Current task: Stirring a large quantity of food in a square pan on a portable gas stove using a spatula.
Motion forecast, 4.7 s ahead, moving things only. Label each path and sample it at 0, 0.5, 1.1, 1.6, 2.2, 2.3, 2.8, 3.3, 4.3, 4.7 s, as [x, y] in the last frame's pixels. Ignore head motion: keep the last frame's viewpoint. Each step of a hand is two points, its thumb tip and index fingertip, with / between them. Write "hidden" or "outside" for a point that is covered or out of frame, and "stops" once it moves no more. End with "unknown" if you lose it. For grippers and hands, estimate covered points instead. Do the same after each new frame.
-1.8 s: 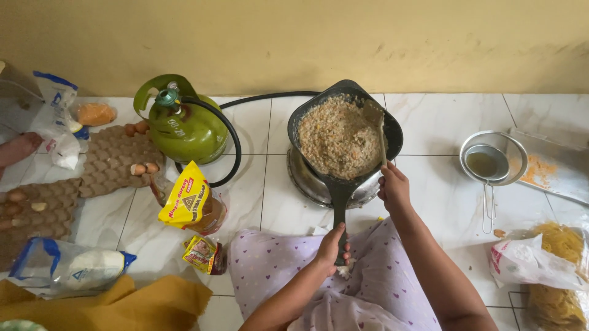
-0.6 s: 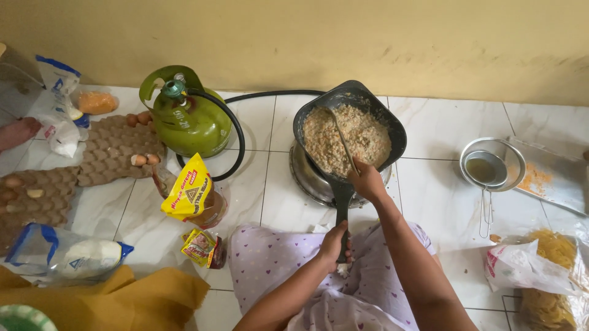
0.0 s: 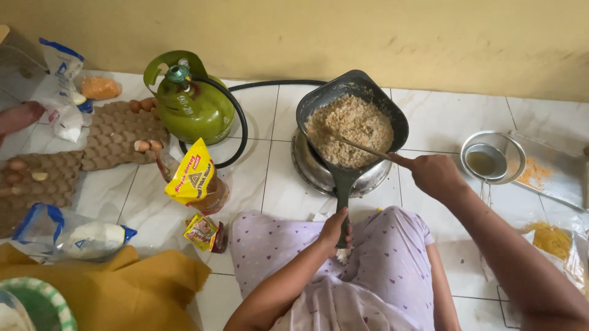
long-handled spatula: [363, 147] [388, 170] [352, 139] [364, 165] [386, 134] [404, 149] [368, 154] [360, 146] [368, 145] [363, 153]
right hand: [417, 169]/[393, 155] [438, 198]/[421, 181] [380, 168]/[380, 161] [391, 196]/[384, 184] [425, 153]/[421, 146] [446, 161]/[441, 156] [383, 180]/[382, 169] [380, 172]/[375, 163] [370, 170]/[373, 164] [385, 189]/[379, 171]

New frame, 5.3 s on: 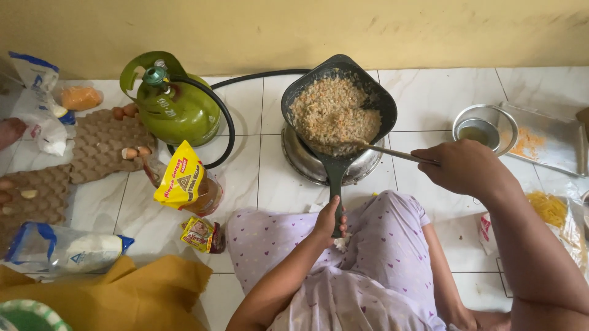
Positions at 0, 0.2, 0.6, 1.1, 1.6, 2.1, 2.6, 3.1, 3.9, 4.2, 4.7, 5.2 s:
long-handled spatula: [385, 151] [374, 153] [356, 142] [353, 129] [364, 126] [372, 123] [348, 141] [362, 159] [363, 146] [355, 159] [341, 128] [382, 157]
right hand: [427, 165]/[418, 158] [402, 168]/[395, 163] [379, 173]/[371, 155] [380, 160]/[371, 145] [392, 156]/[384, 143] [389, 153]/[389, 144] [382, 174]/[378, 159] [396, 187]/[393, 174] [401, 180]/[398, 166] [386, 189]/[381, 177] [361, 158]/[360, 146] [430, 178]/[415, 169]

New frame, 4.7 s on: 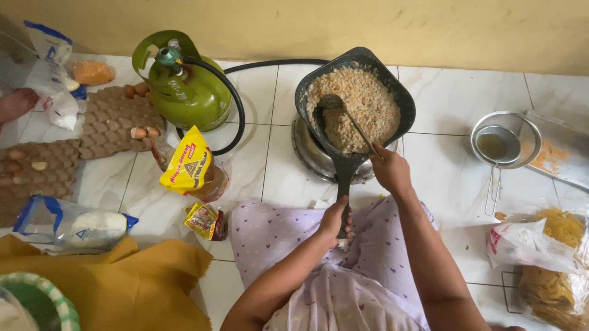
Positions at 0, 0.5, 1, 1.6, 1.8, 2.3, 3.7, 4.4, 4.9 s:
long-handled spatula: [355, 126] [398, 159] [354, 134] [418, 143] [397, 151] [364, 127] [399, 124] [365, 140] [395, 167]
right hand: [373, 158]/[373, 146] [446, 186]/[431, 175] [370, 159]/[369, 146] [462, 164]/[454, 152] [440, 173]/[426, 162] [377, 155]/[377, 141] [416, 167]/[420, 152] [379, 172]/[382, 162] [435, 210]/[426, 191]

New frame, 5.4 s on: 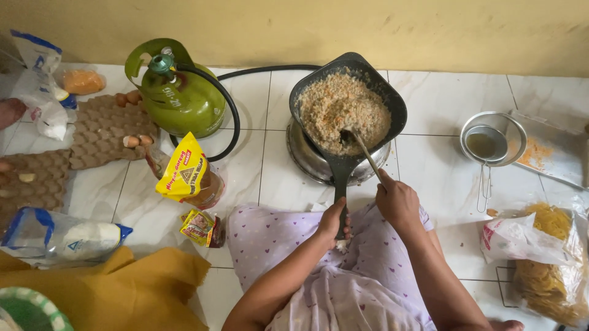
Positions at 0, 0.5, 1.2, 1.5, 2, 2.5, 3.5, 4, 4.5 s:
long-handled spatula: [365, 154] [361, 132] [368, 135] [386, 122] [389, 104] [379, 98] [342, 123] [377, 143] [380, 161]
right hand: [383, 187]/[381, 171] [382, 164]/[377, 149] [383, 174]/[383, 161] [403, 161]/[407, 149] [400, 134]/[404, 128] [397, 128]/[399, 119] [368, 152]/[366, 139] [447, 155]/[417, 143] [418, 189]/[405, 174]

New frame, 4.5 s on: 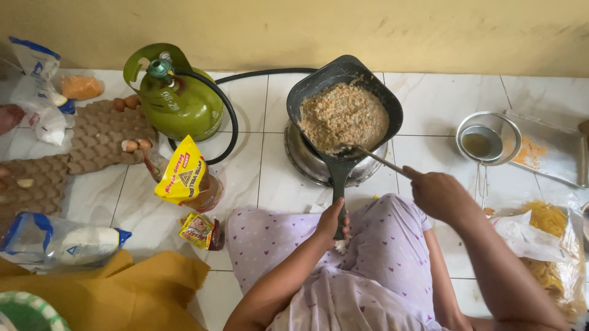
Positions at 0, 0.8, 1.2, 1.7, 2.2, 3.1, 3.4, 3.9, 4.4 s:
long-handled spatula: [377, 159] [368, 127] [394, 149] [356, 128] [372, 143] [359, 139] [363, 128] [386, 119] [362, 142]
right hand: [414, 186]/[402, 172] [406, 151]/[400, 140] [432, 164]/[422, 156] [370, 154]/[368, 147] [410, 165]/[399, 153] [379, 169]/[376, 154] [391, 153]/[389, 144] [394, 148]/[395, 144] [374, 164]/[373, 155]

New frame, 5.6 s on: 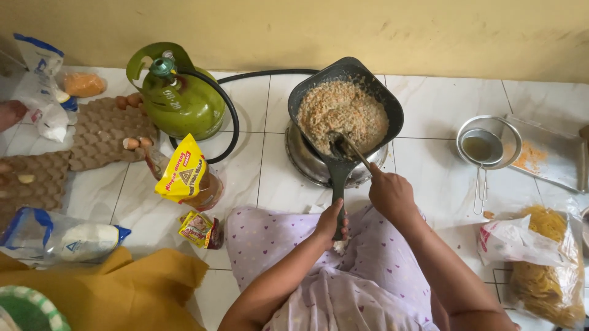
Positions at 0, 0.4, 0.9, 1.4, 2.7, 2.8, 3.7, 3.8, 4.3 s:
long-handled spatula: [356, 152] [349, 141] [373, 135] [351, 127] [358, 130] [359, 129] [367, 140] [359, 139] [375, 152]
right hand: [380, 181]/[374, 166] [370, 169]/[367, 156] [393, 169]/[394, 156] [367, 159]/[368, 152] [382, 154]/[377, 141] [385, 151]/[381, 138] [375, 162]/[376, 162] [367, 163]/[369, 161] [407, 184]/[405, 173]

